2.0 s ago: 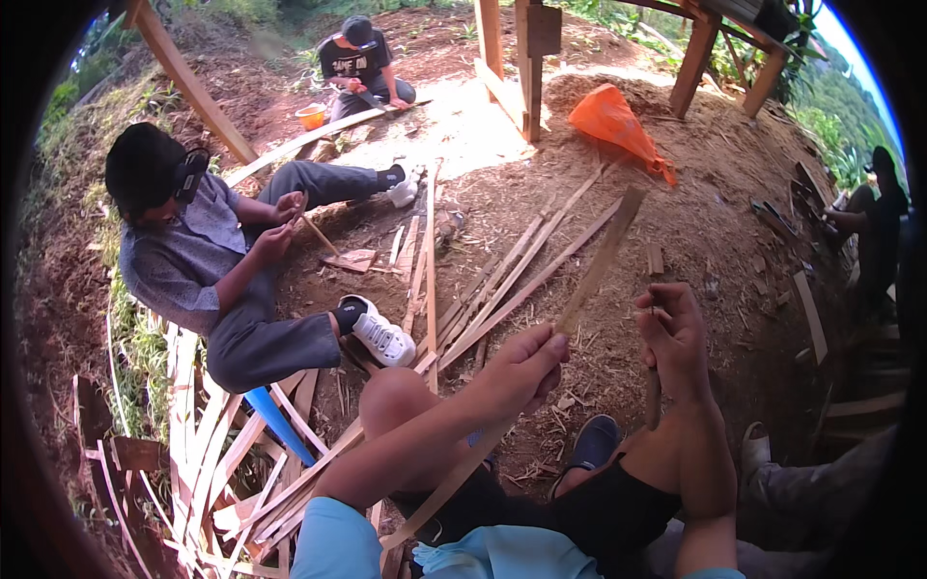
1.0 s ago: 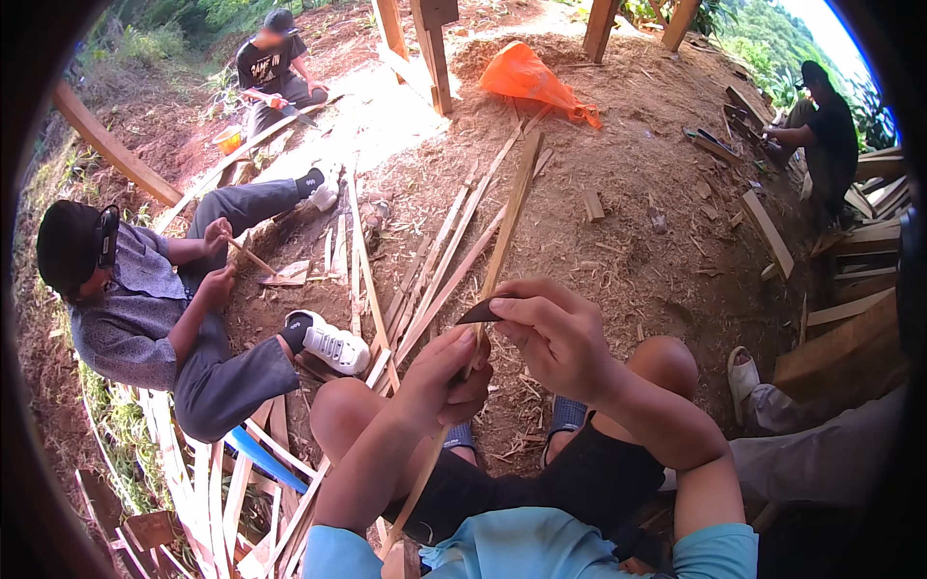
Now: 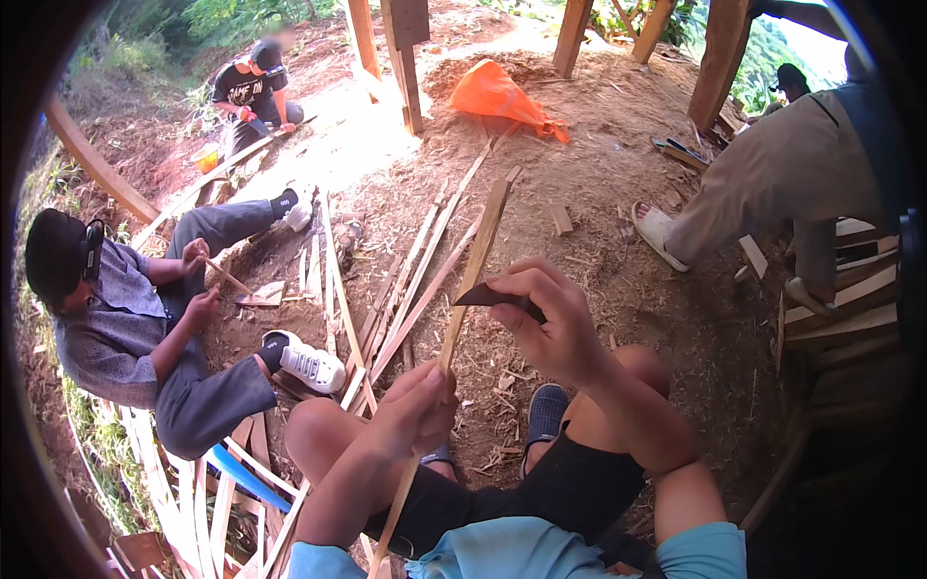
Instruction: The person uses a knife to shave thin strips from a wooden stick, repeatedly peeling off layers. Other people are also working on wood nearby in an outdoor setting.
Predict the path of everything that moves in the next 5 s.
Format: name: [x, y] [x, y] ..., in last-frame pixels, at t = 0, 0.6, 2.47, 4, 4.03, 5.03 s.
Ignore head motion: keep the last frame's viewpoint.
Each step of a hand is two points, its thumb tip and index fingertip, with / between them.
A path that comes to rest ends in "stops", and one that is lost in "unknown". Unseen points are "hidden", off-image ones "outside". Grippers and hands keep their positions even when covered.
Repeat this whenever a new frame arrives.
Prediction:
long thin wooden strip: [446, 356] [449, 385] [406, 379] [425, 386] [425, 388] [425, 376]
knife with wooden handle: [500, 298] [609, 207] [451, 308] [485, 298] [485, 301] [534, 362]
left hand: [434, 366]/[447, 395] [440, 405]/[444, 429] [398, 392]/[413, 414] [423, 400]/[429, 423] [423, 402]/[428, 425] [429, 393]/[440, 397]
right hand: [496, 309]/[500, 288] [604, 202]/[610, 190] [453, 318]/[461, 309] [489, 309]/[486, 283] [488, 311]/[486, 285] [502, 297]/[502, 285]

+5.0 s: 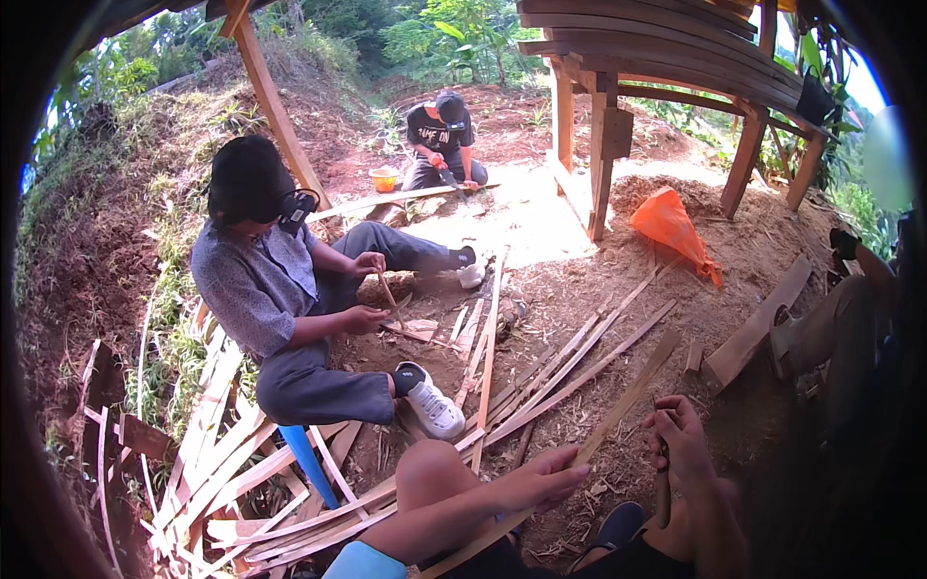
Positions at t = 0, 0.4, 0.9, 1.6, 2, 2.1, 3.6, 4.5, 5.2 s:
long thin wooden strip: [585, 455] [595, 446] [609, 447] [605, 456] [600, 465] [600, 471] [604, 526] [630, 506] [636, 485]
knife with wooden handle: [663, 470] hidden hidden [658, 450] hidden hidden [686, 486] [692, 488] [695, 440]
left hand: [585, 468]/[585, 475] [586, 455]/[586, 474] [600, 454]/[598, 478] [596, 469]/[598, 484] [593, 474]/[595, 490] [594, 479]/[595, 495] [605, 437]/[601, 456] [614, 432]/[612, 444] [613, 435]/[612, 441]
right hand: [662, 413]/[664, 404] [692, 417]/[704, 394] [656, 433]/[667, 405] [639, 452]/[641, 442] [658, 435]/[672, 404] [670, 418]/[682, 397] [693, 431]/[686, 432] [695, 436]/[687, 436] [680, 432]/[671, 435]

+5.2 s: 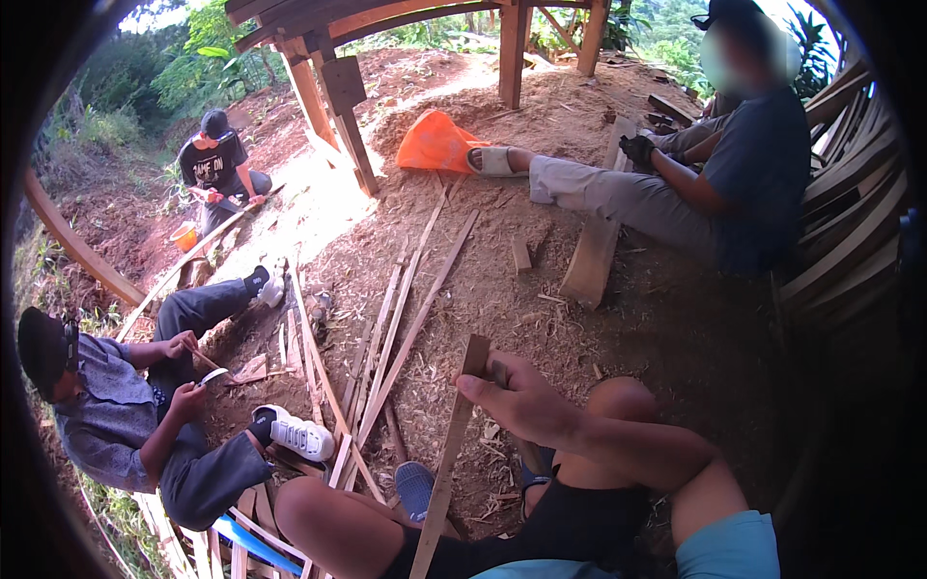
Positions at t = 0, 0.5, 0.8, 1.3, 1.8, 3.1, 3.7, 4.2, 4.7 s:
long thin wooden strip: [448, 460] [418, 484] [410, 500] [417, 495] [426, 464] [400, 391] [361, 426] [354, 432] [350, 430]
knife with wooden handle: [500, 376] [496, 437] [492, 441] [477, 439] [504, 403] [465, 317] [377, 378] [391, 343] [370, 369]
left hand: [398, 411]/[410, 413] [387, 492]/[393, 489] outside [385, 460]/[375, 418] [436, 392]/[452, 400] [390, 409]/[404, 419] [349, 385]/[369, 394] [334, 389]/[382, 384] [338, 391]/[358, 382]
right hand: [468, 378]/[465, 383] [450, 377]/[452, 381] [427, 375]/[435, 384] [449, 344]/[455, 359] [454, 332]/[462, 328] [456, 340]/[462, 308] [403, 392]/[375, 361] [410, 360]/[392, 334] [391, 389]/[372, 365]

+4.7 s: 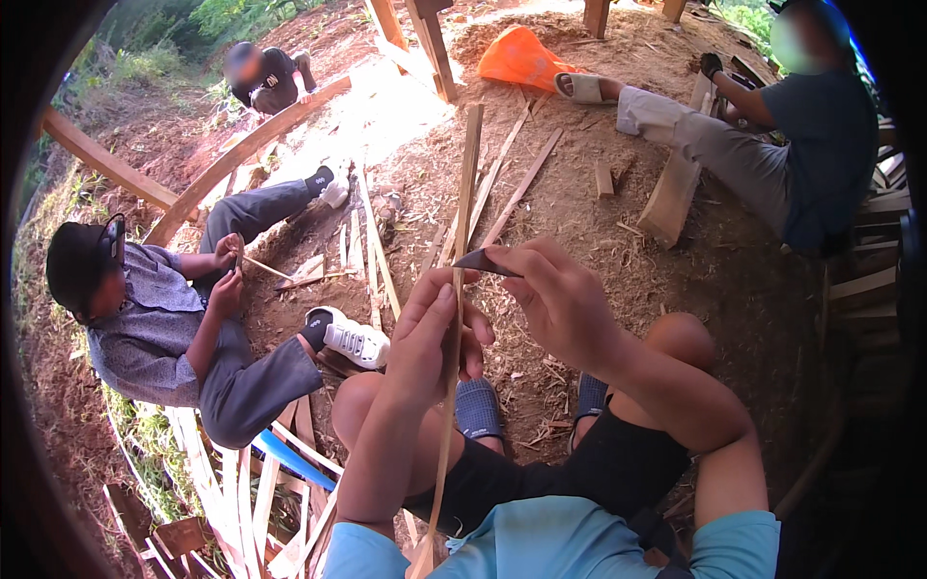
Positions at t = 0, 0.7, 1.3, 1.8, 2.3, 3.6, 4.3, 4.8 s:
long thin wooden strip: [455, 333] [456, 331] [511, 314] [466, 342] [489, 304] [486, 320] [495, 340] [465, 328]
knife with wooden handle: [490, 263] [469, 287] [552, 171] [478, 288] [545, 193] [542, 211] [560, 163] [478, 302]
left hand: [447, 287]/[469, 279] [439, 295]/[453, 286] [498, 319]/[510, 327] [453, 296]/[465, 298] [484, 310]/[496, 314] [484, 331]/[496, 343] [485, 343]/[497, 356] [456, 326]/[472, 331]
right hand: [509, 288]/[495, 258] [503, 299]/[481, 277] [553, 208]/[543, 181] [506, 301]/[497, 281] [554, 226]/[550, 207] [556, 233]/[551, 211] [566, 192]/[561, 177] [502, 313]/[491, 291]

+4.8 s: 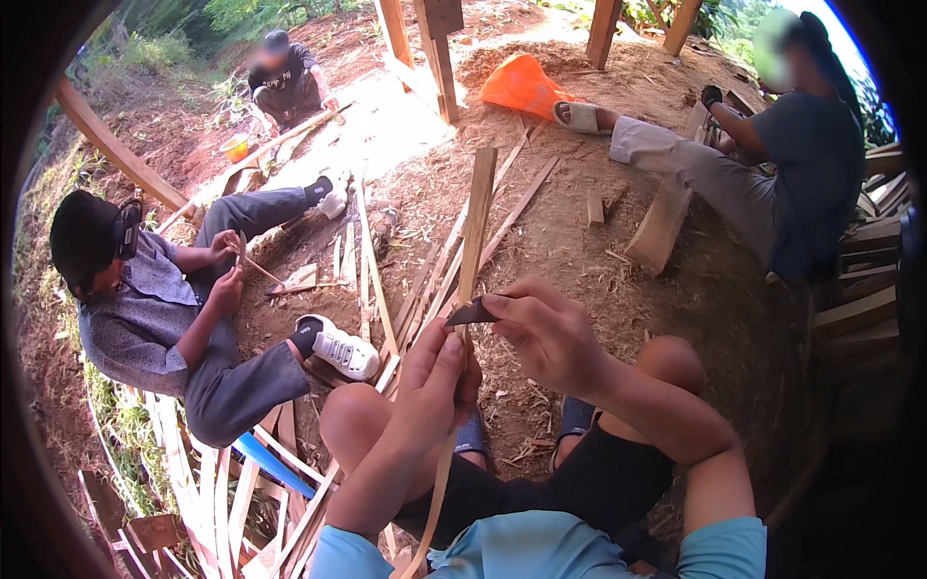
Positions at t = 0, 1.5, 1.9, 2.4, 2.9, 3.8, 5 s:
knife with wooden handle: [478, 311] [507, 318] [487, 339] [506, 295] [499, 286] [483, 322] [489, 308]
left hand: [455, 333]/[470, 339] [469, 354]/[477, 361] [464, 346]/[475, 343] [460, 340]/[471, 351] [458, 343]/[470, 357] [446, 339]/[460, 354] [452, 324]/[471, 338]
right hand: [500, 323]/[491, 301] [530, 324]/[527, 302] [508, 350]/[501, 331] [519, 310]/[519, 290] [512, 302]/[514, 281] [508, 333]/[501, 313] [510, 323]/[505, 301]

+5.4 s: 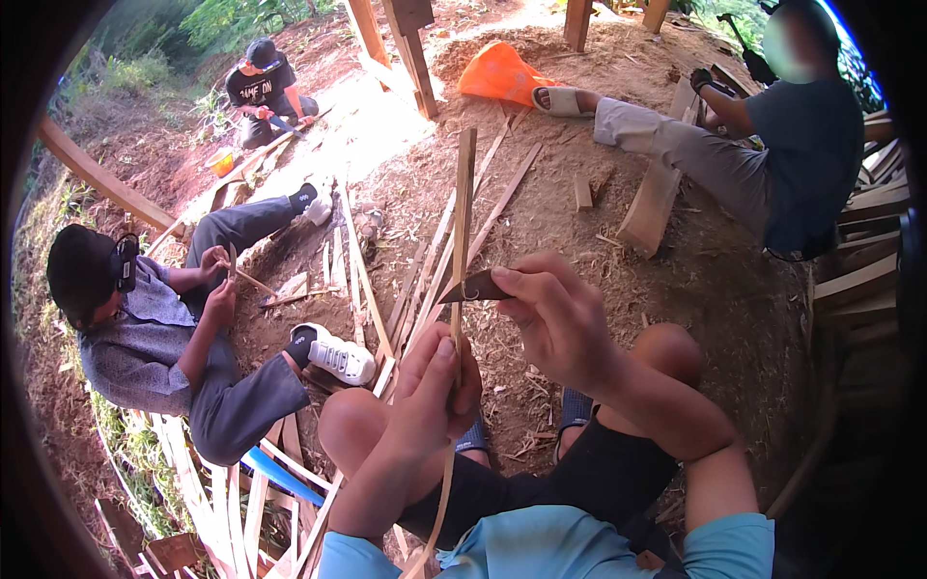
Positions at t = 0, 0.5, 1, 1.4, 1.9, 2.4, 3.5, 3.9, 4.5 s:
long thin wooden strip: [455, 333] [469, 343] [456, 342] [464, 347] [451, 339] [431, 319] [433, 328] [441, 338] [447, 347]
knife with wooden handle: [485, 287] [553, 243] [486, 302] [557, 238] [491, 302] [449, 328] [453, 335] [475, 286] [461, 326]
left hand: [445, 338]/[463, 351] [460, 349]/[475, 367] [447, 347]/[463, 365] [457, 356]/[469, 372] [443, 346]/[460, 345] [428, 338]/[444, 341] [427, 347]/[441, 351] [438, 347]/[450, 357] [442, 360]/[455, 369]
right hand: [505, 304]/[499, 278] [559, 257]/[562, 236] [500, 311]/[502, 286] [553, 263]/[560, 227] [475, 334]/[478, 287] [476, 345]/[458, 321] [479, 350]/[461, 328] [491, 305]/[487, 281] [484, 335]/[478, 312]

